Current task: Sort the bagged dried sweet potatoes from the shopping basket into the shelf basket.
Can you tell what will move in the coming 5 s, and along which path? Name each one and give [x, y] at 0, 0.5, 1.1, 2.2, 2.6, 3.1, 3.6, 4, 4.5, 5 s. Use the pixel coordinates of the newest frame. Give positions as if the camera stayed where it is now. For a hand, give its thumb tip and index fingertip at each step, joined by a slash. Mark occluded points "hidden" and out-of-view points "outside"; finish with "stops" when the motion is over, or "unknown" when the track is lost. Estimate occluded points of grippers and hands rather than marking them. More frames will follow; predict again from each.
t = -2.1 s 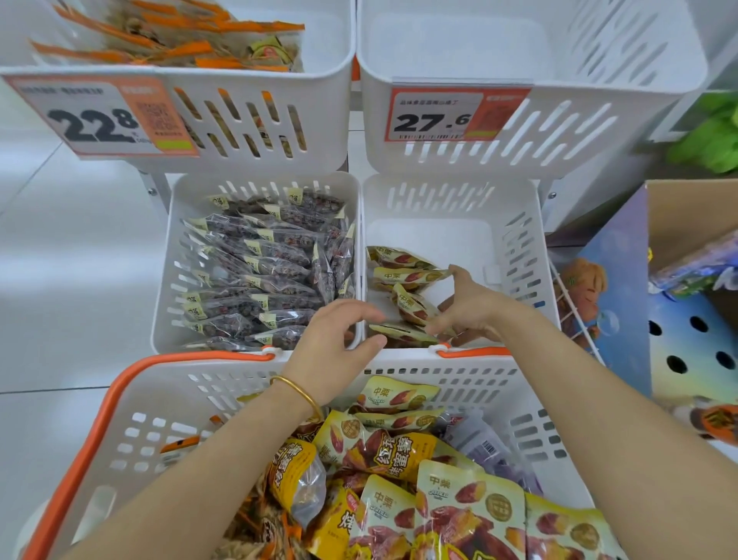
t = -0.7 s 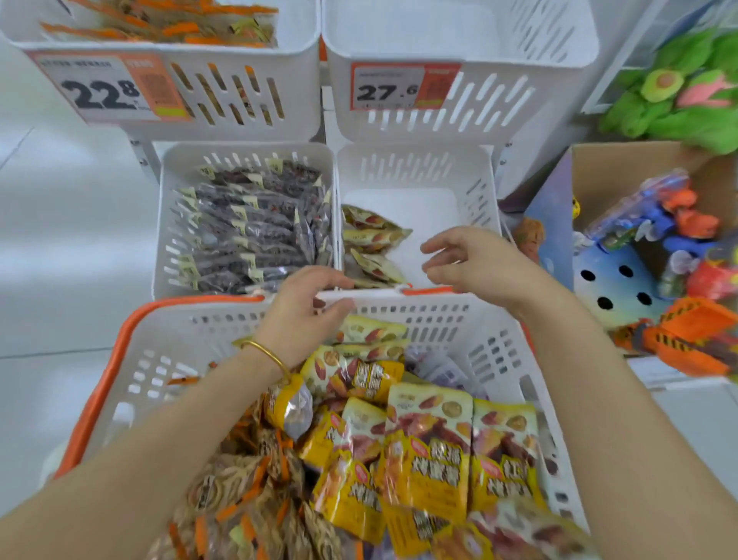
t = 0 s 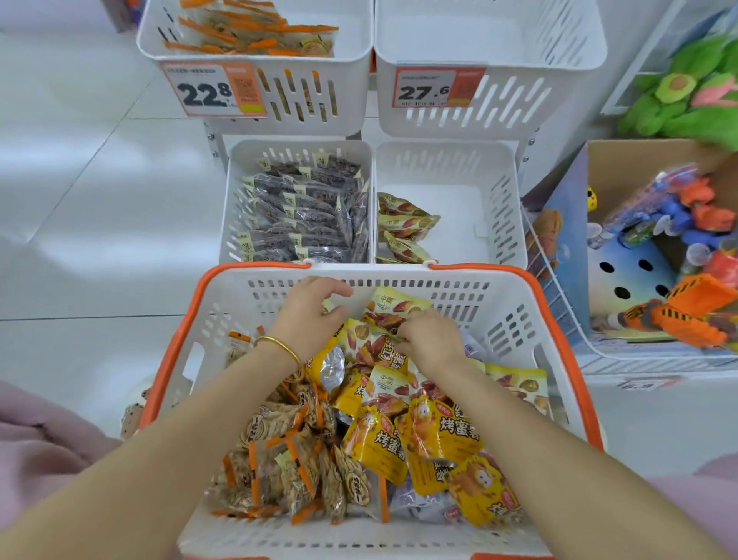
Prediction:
bunch of yellow sweet potato bags: [441, 410] [384, 296] [334, 265] [414, 274] [483, 173] [403, 178] stops
yellow dried sweet potato bag: hidden [430, 387] [417, 323] [423, 266] [485, 172] [405, 171] [405, 172] [411, 174] stops
bunch of yellow sweet potato bags: hidden hidden hidden [501, 404] [501, 404] [501, 404] [501, 404] [501, 404] [501, 404] [465, 380]
left hand: [342, 301]/[350, 286] [367, 282]/[356, 283] [326, 246]/[315, 236] [422, 279]/[403, 221] [412, 210]/[394, 166] [404, 222]/[394, 189] [401, 224]/[392, 193] [397, 222]/[389, 195] [395, 322]/[400, 303] [409, 362]/[398, 339]
right hand: [391, 338]/[404, 337] [409, 299]/[425, 315] [449, 281]/[447, 235] [429, 254]/[420, 216] [494, 176]/[499, 160] [415, 185]/[418, 167] [412, 189]/[418, 173] [428, 196]/[447, 165] [471, 344]/[457, 325] [462, 367]/[471, 346]

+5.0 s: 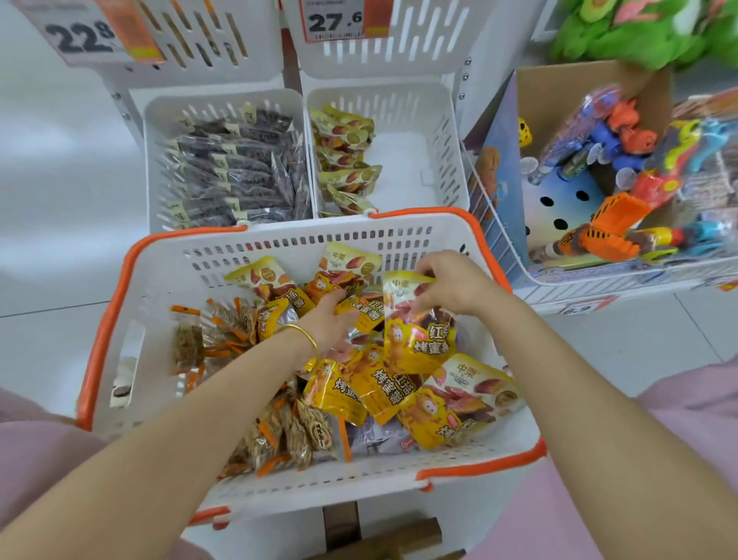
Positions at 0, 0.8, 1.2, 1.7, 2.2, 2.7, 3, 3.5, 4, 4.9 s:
bunch of yellow sweet potato bags: [416, 322] [423, 312] [392, 292] [388, 245] [438, 142] [403, 201] [402, 199] [391, 199] [404, 211] [404, 208]
bunch of yellow sweet potato bags: hidden hidden [399, 366] [399, 366] [399, 366] [399, 366] [399, 366] [399, 366] [408, 400] [405, 326]
left hand: [357, 311]/[347, 291] [359, 316]/[353, 307] [333, 296]/[331, 288] [387, 275]/[325, 215] [383, 198]/[357, 150] [382, 213]/[372, 176] [378, 213]/[368, 176] [376, 211]/[368, 175] [403, 232]/[397, 194] [395, 328]/[376, 301]
right hand: [408, 309]/[415, 288] [432, 277]/[433, 279] [424, 258]/[426, 258] [426, 204]/[434, 201] [451, 127]/[445, 108] [411, 210]/[402, 194] [396, 206]/[395, 187] [405, 196]/[404, 172] [405, 357]/[425, 336] [420, 300]/[461, 298]

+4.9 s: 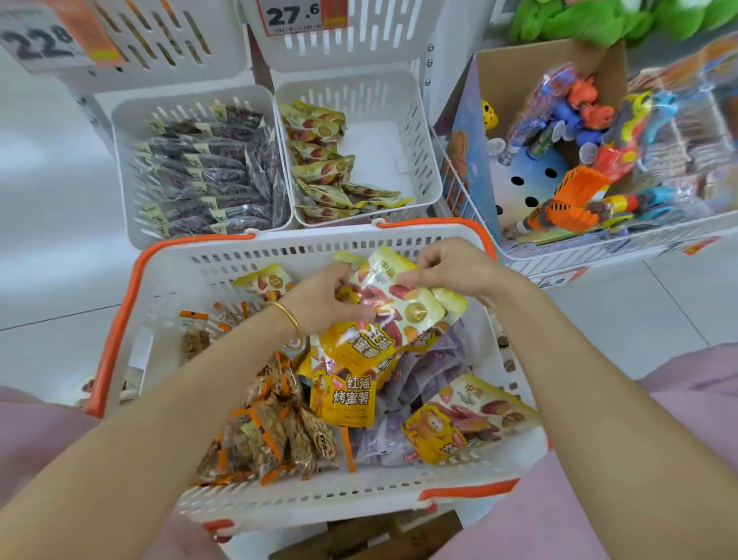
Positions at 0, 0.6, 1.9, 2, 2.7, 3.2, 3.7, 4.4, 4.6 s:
bunch of yellow sweet potato bags: [386, 309] [387, 279] [395, 151] [390, 153] [362, 167] [367, 173] stops
bunch of yellow sweet potato bags: hidden hidden [396, 333] [396, 333] [396, 333] [396, 333] [396, 333] [392, 340] [394, 316]
left hand: [375, 310]/[355, 286] [345, 247]/[327, 221] [349, 177]/[336, 135] [347, 178]/[334, 137] [343, 178]/[326, 136] [336, 198]/[322, 157] [323, 282]/[321, 248] [331, 344]/[336, 319] [338, 333]/[330, 337]
right hand: [396, 281]/[434, 276] [393, 236]/[403, 244] [406, 145]/[400, 121] [401, 149]/[394, 129] [368, 174]/[376, 131] [381, 175]/[396, 139] [398, 238]/[387, 227] [402, 321]/[406, 309] [400, 283]/[397, 281]

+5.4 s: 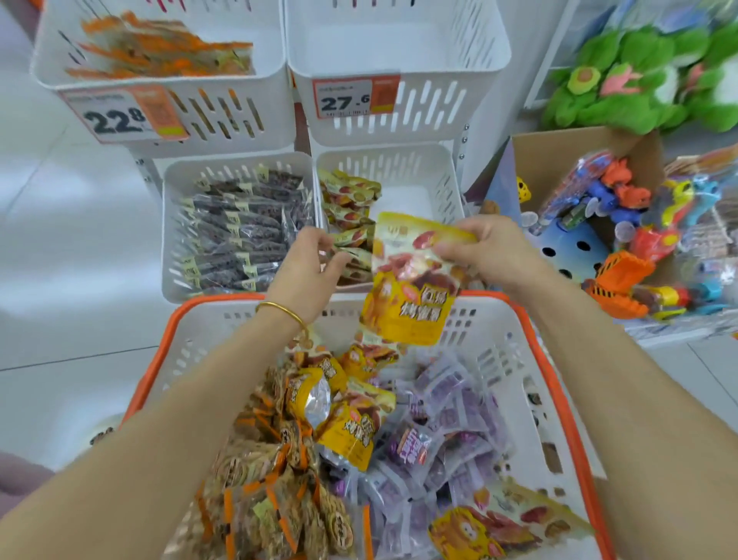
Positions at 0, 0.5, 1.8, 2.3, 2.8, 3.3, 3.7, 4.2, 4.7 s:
bunch of yellow sweet potato bags: [415, 278] [418, 188] [398, 194] stops
bunch of yellow sweet potato bags: [371, 353] [371, 353] [371, 353] [372, 351] [377, 360] [399, 378] [378, 355] [395, 341] [414, 305]
left hand: [346, 245]/[336, 238] [369, 218]/[361, 192] [317, 324]/[323, 300] [280, 362]/[289, 330] [271, 350]/[270, 321] [298, 353]/[297, 347] [343, 303]/[338, 306] [398, 333]/[381, 304] [413, 318]/[405, 274]
right hand: [434, 246]/[436, 244] [429, 162]/[425, 160] [412, 283]/[401, 272] [395, 357]/[392, 320] [384, 332]/[390, 343] [403, 343]/[407, 354] [389, 320]/[386, 331] [404, 287]/[403, 300] [423, 299]/[418, 275]

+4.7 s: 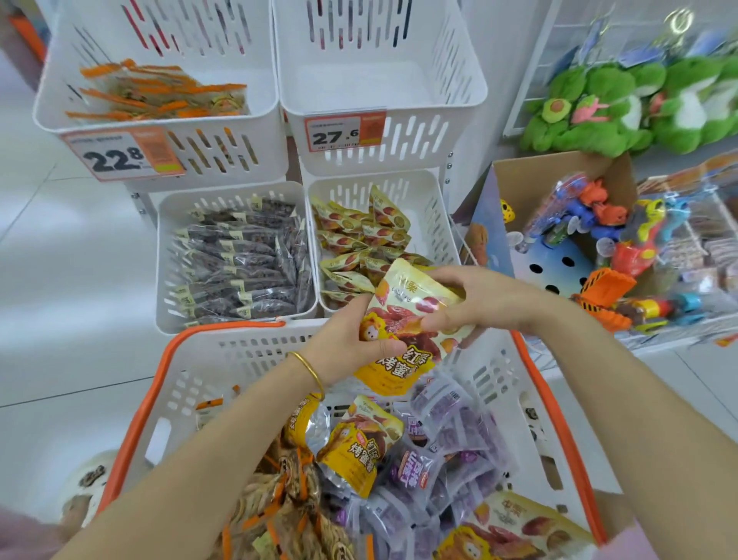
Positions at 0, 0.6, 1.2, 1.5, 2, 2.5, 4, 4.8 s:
bunch of yellow sweet potato bags: [408, 328] [437, 213] [425, 223] [412, 234] [412, 244] [423, 249] stops
bunch of yellow sweet potato bags: [507, 533] [507, 533] [507, 533] [507, 533] [507, 533] [507, 533] [404, 431] [385, 396]
left hand: [408, 341]/[398, 298] [384, 219]/[390, 187] [377, 226]/[397, 197] [376, 224]/[391, 195] [380, 225]/[391, 193] [361, 305]/[368, 275] [315, 411]/[310, 401] [308, 358]/[339, 352]
right hand: [418, 323]/[412, 299] [448, 211]/[442, 192] [442, 225]/[432, 210] [430, 242]/[416, 225] [416, 245]/[423, 210] [463, 289]/[453, 281] [386, 406]/[406, 412] [400, 371]/[386, 376]

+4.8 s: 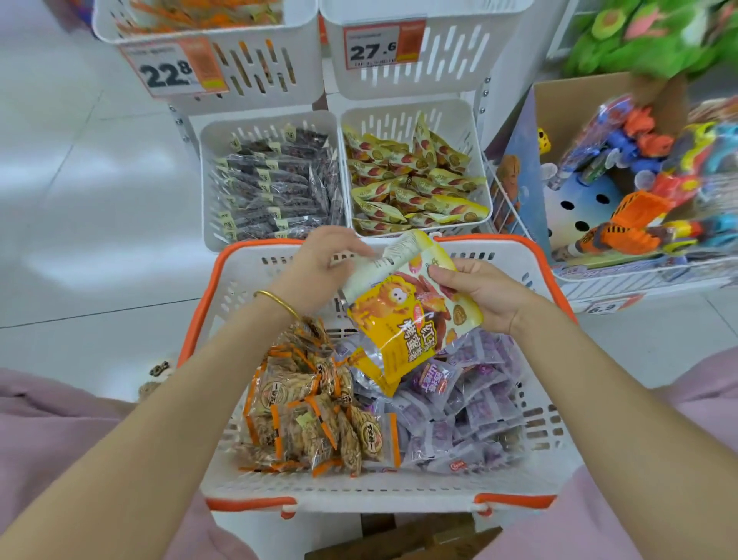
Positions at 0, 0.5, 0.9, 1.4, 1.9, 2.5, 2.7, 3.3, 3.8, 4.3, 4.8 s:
bunch of yellow sweet potato bags: [412, 309] [428, 290] [434, 302] [427, 256] [414, 225] [440, 102] [428, 110] [437, 114] [424, 141] [431, 130] [431, 130]
left hand: [346, 260]/[374, 256] [381, 342]/[402, 256] [376, 287]/[396, 261] [367, 237]/[391, 242] [403, 252]/[375, 204] [389, 161]/[377, 125] [407, 163]/[407, 134] [420, 155]/[415, 158] [412, 162]/[412, 135] [405, 159]/[396, 131] [361, 284]/[370, 264]
right hand: [429, 274]/[415, 281] [455, 259]/[423, 258] [470, 268]/[436, 270] [481, 234]/[459, 233] [440, 198]/[456, 190] [465, 117]/[457, 92] [470, 110]/[452, 109] [465, 122]/[453, 113] [431, 150]/[426, 119] [482, 168]/[472, 129] [418, 318]/[411, 307]

